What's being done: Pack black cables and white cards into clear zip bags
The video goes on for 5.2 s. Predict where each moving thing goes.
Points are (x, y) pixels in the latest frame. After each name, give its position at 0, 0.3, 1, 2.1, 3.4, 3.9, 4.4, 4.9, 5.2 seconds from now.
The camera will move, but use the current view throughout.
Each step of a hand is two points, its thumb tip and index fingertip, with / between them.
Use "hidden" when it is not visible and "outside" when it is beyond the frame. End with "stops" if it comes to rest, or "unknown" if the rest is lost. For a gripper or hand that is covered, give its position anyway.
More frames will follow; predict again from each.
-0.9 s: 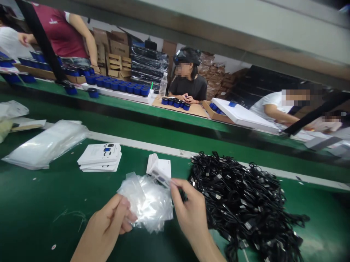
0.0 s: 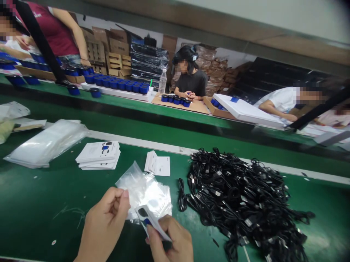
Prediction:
clear zip bag: (131, 183) (143, 188) (151, 194) (145, 208) (140, 204) (140, 204) (145, 206) (146, 237) (147, 237)
folded white printed card: (153, 222) (156, 221) (163, 219) (139, 208) (139, 205) (139, 204) (143, 208) (145, 254) (146, 244)
coiled black cable: (182, 195) (182, 195) (182, 195) (182, 195) (159, 214) (160, 215) (148, 204) (141, 232) (147, 232)
left hand: (129, 194)/(126, 206) (138, 203)/(137, 208) (149, 213)/(151, 221) (153, 226)/(155, 237) (146, 212)/(149, 213) (146, 215)/(149, 218) (153, 227)/(156, 233) (150, 231)/(154, 214) (153, 214)/(150, 220)

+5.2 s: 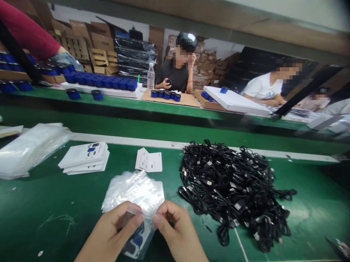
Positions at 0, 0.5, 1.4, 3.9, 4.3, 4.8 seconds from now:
clear zip bag: (138, 234) (151, 234) (148, 227) hidden hidden hidden
folded white printed card: (136, 242) (151, 240) (145, 248) hidden hidden hidden
coiled black cable: (137, 230) (147, 234) (144, 235) hidden hidden hidden
clear zip bag: hidden hidden hidden (126, 214) (128, 221) (148, 209)
left hand: (143, 212)/(141, 217) (140, 212)/(135, 227) (143, 216)/(148, 221) (125, 226)/(138, 213) (121, 207)/(133, 199) (126, 223)/(125, 212)
right hand: (154, 214)/(157, 225) (162, 208)/(165, 222) (147, 226)/(149, 214) (145, 227)/(129, 219) (152, 216)/(145, 207) (145, 216)/(149, 230)

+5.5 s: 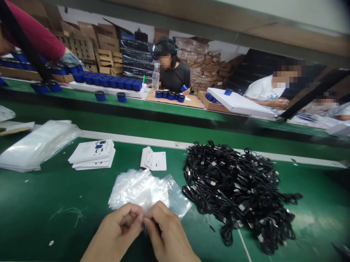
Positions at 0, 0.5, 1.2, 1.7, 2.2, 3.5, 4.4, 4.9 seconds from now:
clear zip bag: (145, 206) (149, 203) (142, 205) (143, 200) (137, 202) (137, 182) (143, 202) (144, 196)
folded white printed card: hidden hidden (156, 161) (153, 160) (153, 160) hidden (138, 199) (143, 195)
left hand: (145, 215)/(144, 222) (148, 215)/(141, 239) (131, 214)/(121, 236) (135, 201)/(126, 219) (133, 201)/(125, 220) (130, 185)/(129, 192) unknown
right hand: (149, 220)/(147, 228) (148, 219)/(147, 230) (154, 208)/(151, 226) (154, 165)/(156, 162) (147, 153)/(149, 154) unknown

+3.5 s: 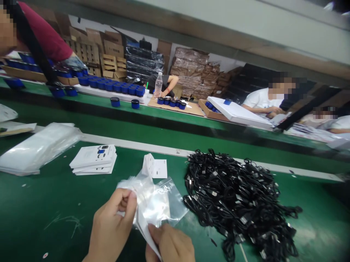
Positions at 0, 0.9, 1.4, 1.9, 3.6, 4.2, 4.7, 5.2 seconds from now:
clear zip bag: (140, 191) (146, 212) (146, 206) (143, 209) (160, 254) (160, 245) (166, 243) (165, 234)
folded white printed card: hidden (141, 209) (145, 205) (141, 212) outside (159, 252) (166, 249) (164, 251)
coiled black cable: hidden hidden hidden (168, 219) (162, 256) (161, 244) (166, 245) (163, 240)

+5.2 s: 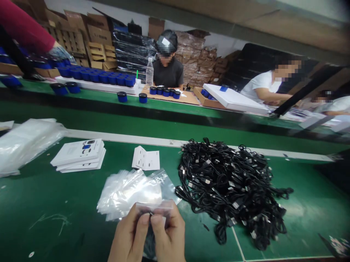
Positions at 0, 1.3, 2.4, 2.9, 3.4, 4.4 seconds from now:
clear zip bag: (152, 227) (146, 249) hidden hidden hidden hidden
folded white printed card: (150, 244) (146, 259) hidden hidden hidden hidden
coiled black cable: (150, 233) (146, 255) hidden hidden hidden hidden
clear zip bag: (166, 188) (166, 188) (166, 188) (169, 194) (140, 231) (142, 214)
left hand: (149, 212)/(155, 216) (145, 230)/(146, 242) unknown
right hand: (155, 213)/(151, 218) (151, 225)/(149, 236) (158, 229)/(156, 208) (172, 212)/(164, 203) (160, 230)/(162, 206) (133, 240)/(146, 246)

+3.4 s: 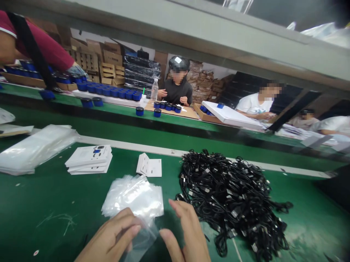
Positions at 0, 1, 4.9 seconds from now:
clear zip bag: (141, 237) (144, 220) hidden
right hand: (163, 229)/(165, 207) (137, 239)/(148, 249) (158, 158)/(158, 161)

